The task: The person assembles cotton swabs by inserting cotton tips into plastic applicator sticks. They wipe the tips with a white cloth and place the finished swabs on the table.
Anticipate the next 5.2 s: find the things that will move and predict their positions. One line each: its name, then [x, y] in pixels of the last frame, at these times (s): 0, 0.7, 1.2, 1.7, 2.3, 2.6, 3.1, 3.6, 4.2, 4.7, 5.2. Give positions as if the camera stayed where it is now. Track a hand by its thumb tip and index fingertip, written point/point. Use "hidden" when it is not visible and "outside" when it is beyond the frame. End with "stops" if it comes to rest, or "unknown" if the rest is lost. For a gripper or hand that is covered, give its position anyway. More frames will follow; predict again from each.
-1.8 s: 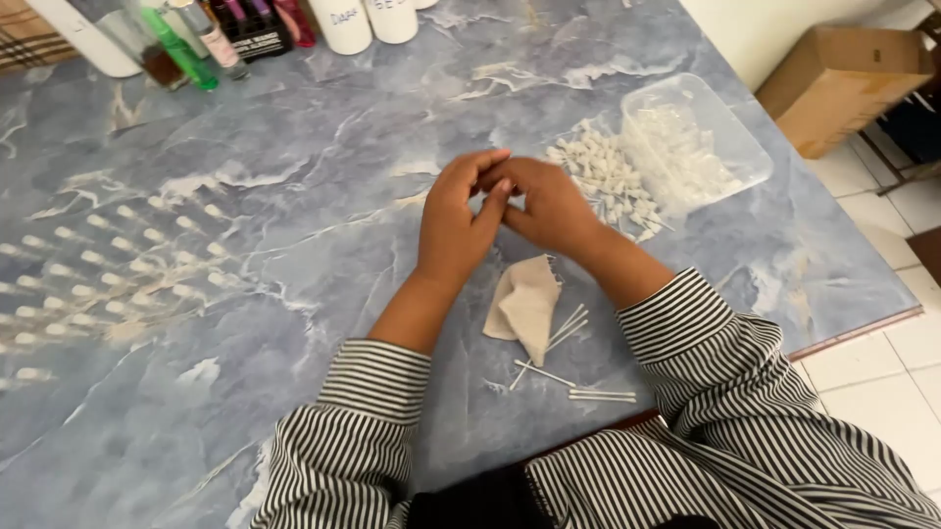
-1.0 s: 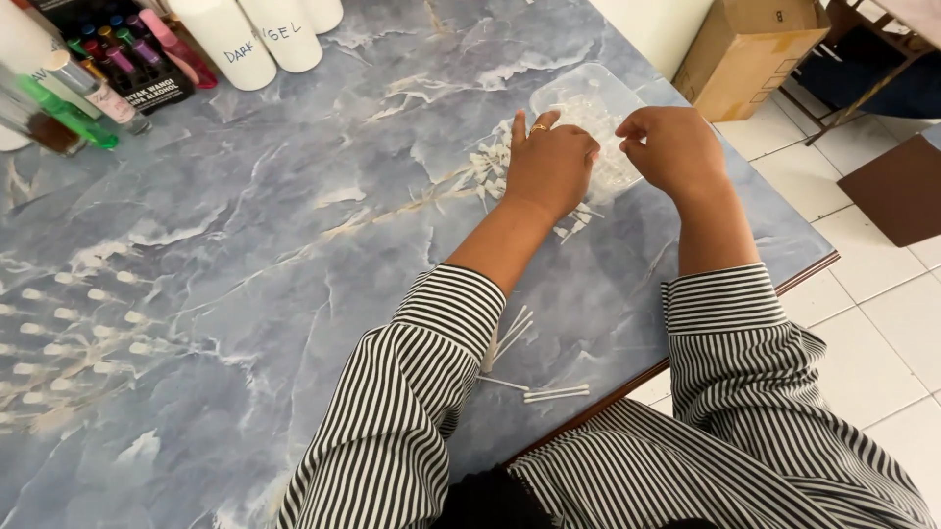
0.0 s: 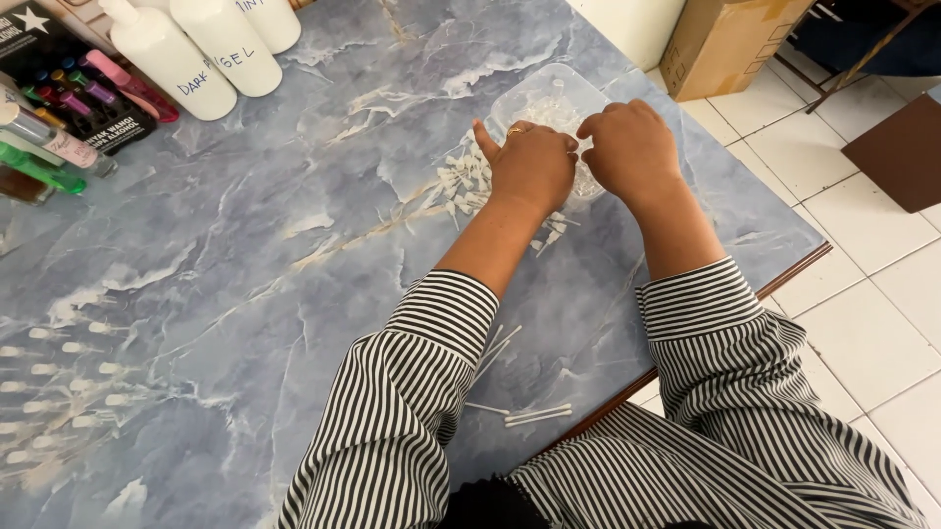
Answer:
small clear vial: hidden [577, 128] [566, 130] [561, 125] [472, 185] [410, 229] [368, 250] stops
left hand: [571, 148]/[572, 150] [561, 148]/[573, 124] [556, 135]/[565, 112] [554, 132]/[565, 106] [480, 209]/[468, 159] [424, 253]/[406, 210] [382, 269]/[362, 231] [370, 267]/[349, 231] [367, 265]/[348, 229] stops
right hand: [592, 152]/[586, 140] [588, 131]/[583, 119] [579, 145]/[573, 130] [564, 136]/[563, 108] [479, 197]/[467, 153] [419, 243]/[402, 208] [378, 257]/[365, 227] [382, 259]/[370, 232] [379, 266]/[367, 234] stops

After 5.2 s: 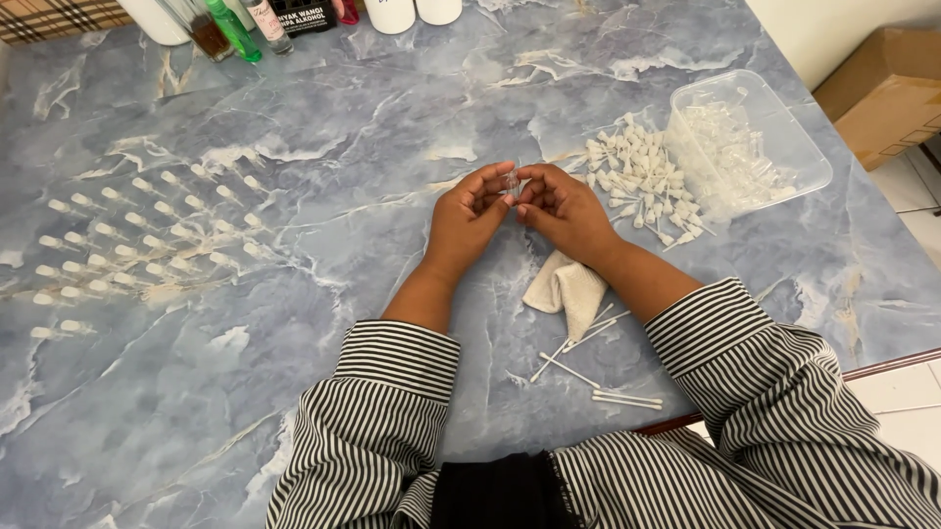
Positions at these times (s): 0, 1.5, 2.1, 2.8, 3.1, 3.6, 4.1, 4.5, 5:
white cloth: [568, 289] [568, 289] [568, 289] [568, 289] [568, 289] [568, 289] [568, 289] [572, 284] [557, 197]
left hand: [508, 197]/[509, 161] [513, 197]/[502, 160] [513, 191]/[502, 161] [518, 189]/[514, 168] [514, 189]/[509, 173] [526, 199]/[519, 178] [515, 189]/[514, 168] stops
right hand: [517, 208]/[515, 175] [529, 190]/[524, 176] [525, 188]/[520, 179] [525, 192]/[523, 180] [531, 185]/[529, 172] [525, 191]/[524, 175] [546, 232]/[539, 215] [573, 280]/[570, 263] [557, 178]/[582, 181]

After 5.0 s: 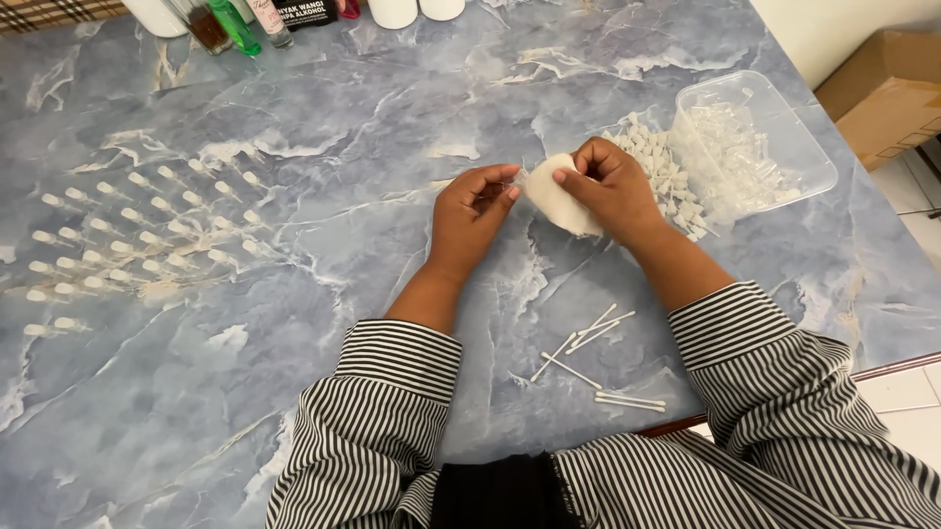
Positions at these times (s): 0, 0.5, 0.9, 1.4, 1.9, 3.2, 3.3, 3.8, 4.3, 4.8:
white cloth: [560, 195] [541, 199] [544, 199] [545, 199] [519, 208] [535, 209] stops
right hand: [562, 177]/[586, 180] [529, 191]/[538, 173] [529, 194]/[535, 175] [530, 194]/[536, 174] [532, 192]/[523, 177] [536, 182]/[540, 179] [536, 184]/[539, 182] [535, 186]/[539, 184] [533, 190]/[539, 187] [541, 184]/[544, 182]

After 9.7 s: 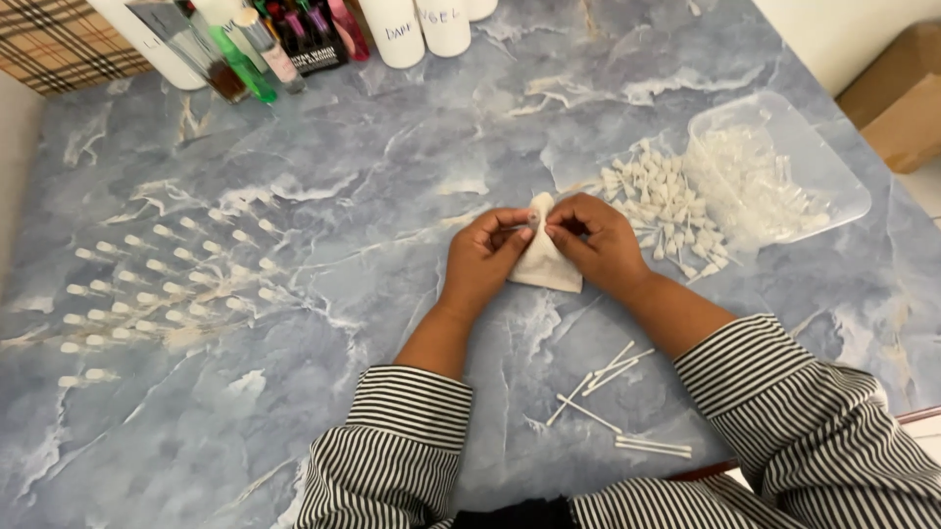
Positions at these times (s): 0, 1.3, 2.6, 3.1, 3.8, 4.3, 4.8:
white cloth: [545, 254] [563, 260] [565, 267] [567, 254] [573, 263] [569, 259] [567, 272]
left hand: [527, 229]/[527, 211] [534, 234]/[532, 207] [536, 229]/[533, 210] [542, 232]/[542, 212] [536, 240]/[542, 223] [537, 234]/[534, 214] [530, 228]/[525, 207]

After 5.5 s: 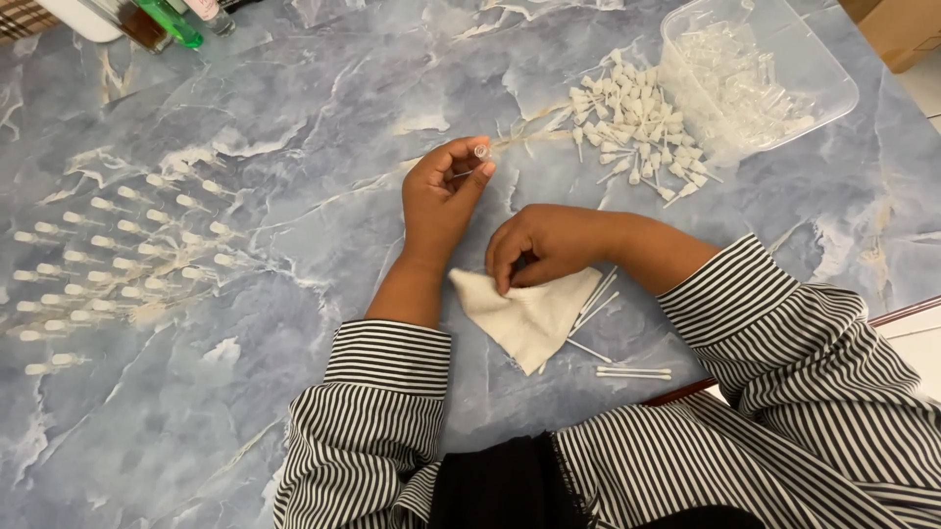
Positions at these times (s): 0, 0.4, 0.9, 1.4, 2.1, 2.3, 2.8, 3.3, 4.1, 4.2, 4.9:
small clear vial: [482, 153] [482, 152] [489, 157] [493, 166] [487, 161] [487, 163] [487, 162] [487, 161] [492, 167] stops
white cotton swab: [585, 350] [585, 350] [585, 350] [585, 350] [585, 350] [585, 350] [544, 305] [504, 261] [509, 164] [510, 163] [506, 175]
left hand: [492, 164]/[483, 140] [494, 163]/[485, 138] [494, 166]/[490, 143] [493, 180]/[490, 151] [491, 173]/[490, 149] [493, 174]/[490, 152] [494, 174]/[491, 151] [493, 173]/[490, 151] [495, 178]/[497, 154] stops
right hand: [508, 289]/[497, 296] [518, 156]/[512, 140] [510, 170]/[498, 152] [507, 186]/[494, 162] [560, 284]/[570, 282] [586, 356]/[590, 322] [568, 338]/[570, 334] [525, 266]/[480, 243] [532, 143]/[548, 141] [532, 145]/[548, 144] [521, 161]/[523, 161]

